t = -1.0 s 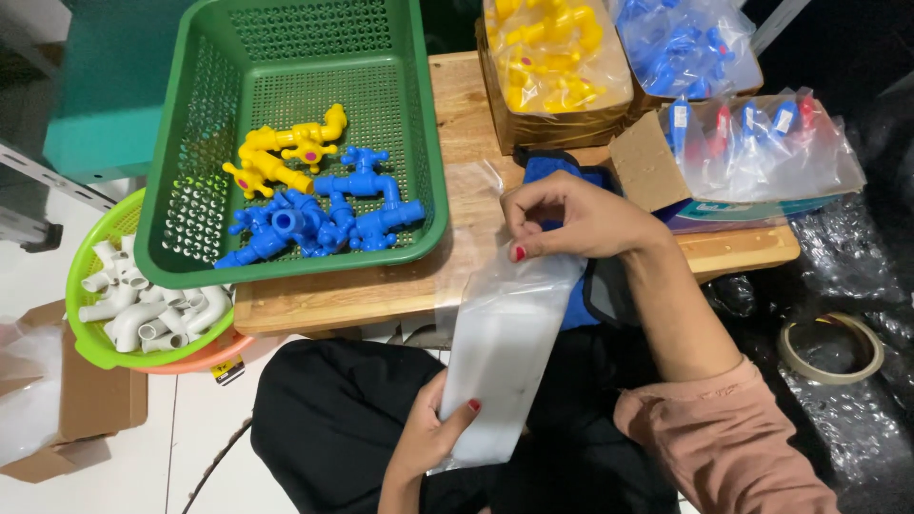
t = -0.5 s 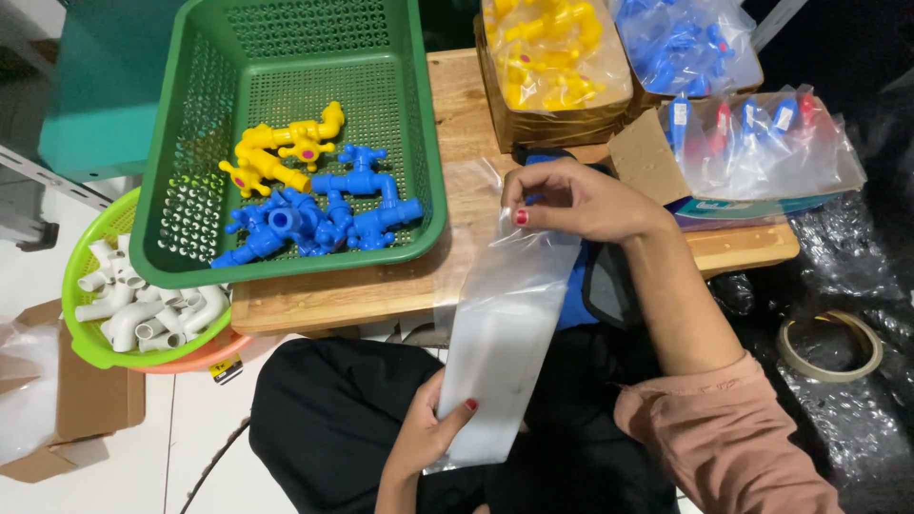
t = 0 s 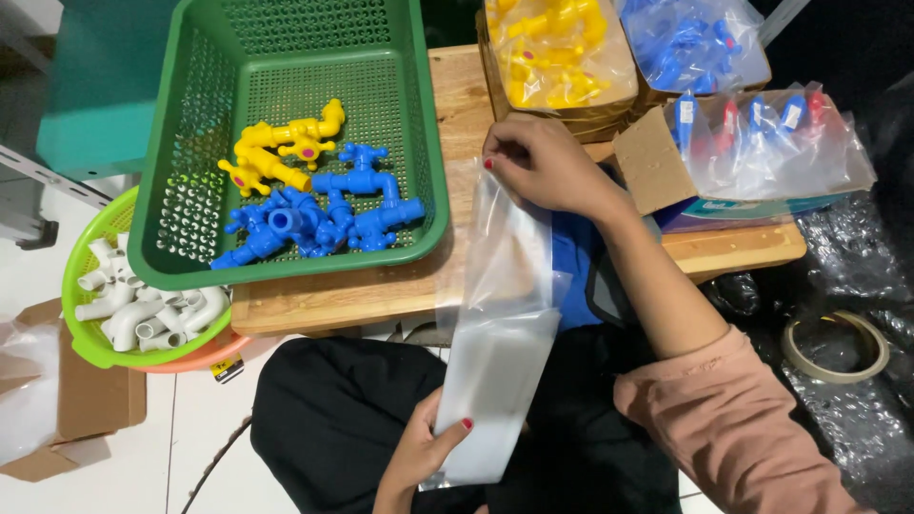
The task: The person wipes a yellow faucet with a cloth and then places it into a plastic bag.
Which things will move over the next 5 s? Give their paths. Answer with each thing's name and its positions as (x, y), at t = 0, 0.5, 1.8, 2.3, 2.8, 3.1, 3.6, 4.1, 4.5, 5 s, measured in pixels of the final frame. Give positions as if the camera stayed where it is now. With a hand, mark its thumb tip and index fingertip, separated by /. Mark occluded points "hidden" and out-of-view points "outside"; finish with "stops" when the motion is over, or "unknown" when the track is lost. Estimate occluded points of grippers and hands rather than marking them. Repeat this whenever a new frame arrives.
pack of clear plastic bags: (490, 397) (505, 431) (512, 435) (515, 431) (429, 407) (426, 368) (422, 389) (438, 394) (437, 419) (466, 380)
clear plastic bag: (511, 246) (486, 258) (466, 278) hidden hidden hidden hidden hidden hidden hidden
clear plastic bag: hidden hidden (509, 264) (482, 254) (478, 247) (478, 247) (478, 247) (478, 247) (478, 247) hidden
clear plastic bag: hidden hidden (554, 328) hidden hidden hidden hidden hidden (556, 339) (483, 229)
left hand: (469, 420)/(470, 387) (468, 458)/(469, 422) (471, 457)/(475, 419) (471, 457)/(474, 422) (418, 435)/(415, 412) (421, 395)/(422, 375) (412, 411)/(415, 391) (421, 426)/(413, 396) (421, 451)/(409, 400) (448, 410)/(450, 386)
right hand: (489, 159)/(493, 167) (456, 157)/(463, 151) (487, 182)/(497, 189) (475, 179)/(482, 155) (518, 447)/(535, 435) (481, 367)/(492, 365) (457, 344)/(457, 347) (476, 375)/(468, 343) (560, 348)/(563, 340) (478, 228)/(498, 123)

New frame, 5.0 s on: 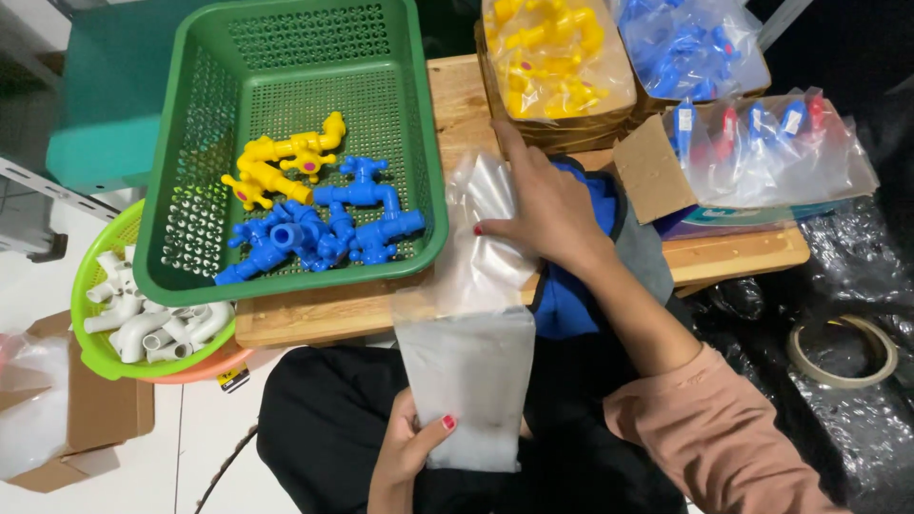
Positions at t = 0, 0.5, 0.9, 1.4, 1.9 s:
pack of clear plastic bags: (468, 385) (481, 357) stops
clear plastic bag: (483, 236) (472, 211) stops
clear plastic bag: hidden hidden hidden (503, 304) (503, 275)
left hand: (450, 416)/(452, 392) (464, 378)/(469, 352) (466, 379)/(470, 344) (459, 387)/(464, 346) (453, 389)/(458, 357)
right hand: (477, 235)/(495, 130) (526, 238)/(497, 226) (534, 241)/(505, 265) (507, 273)/(517, 275) (503, 222)/(509, 224)

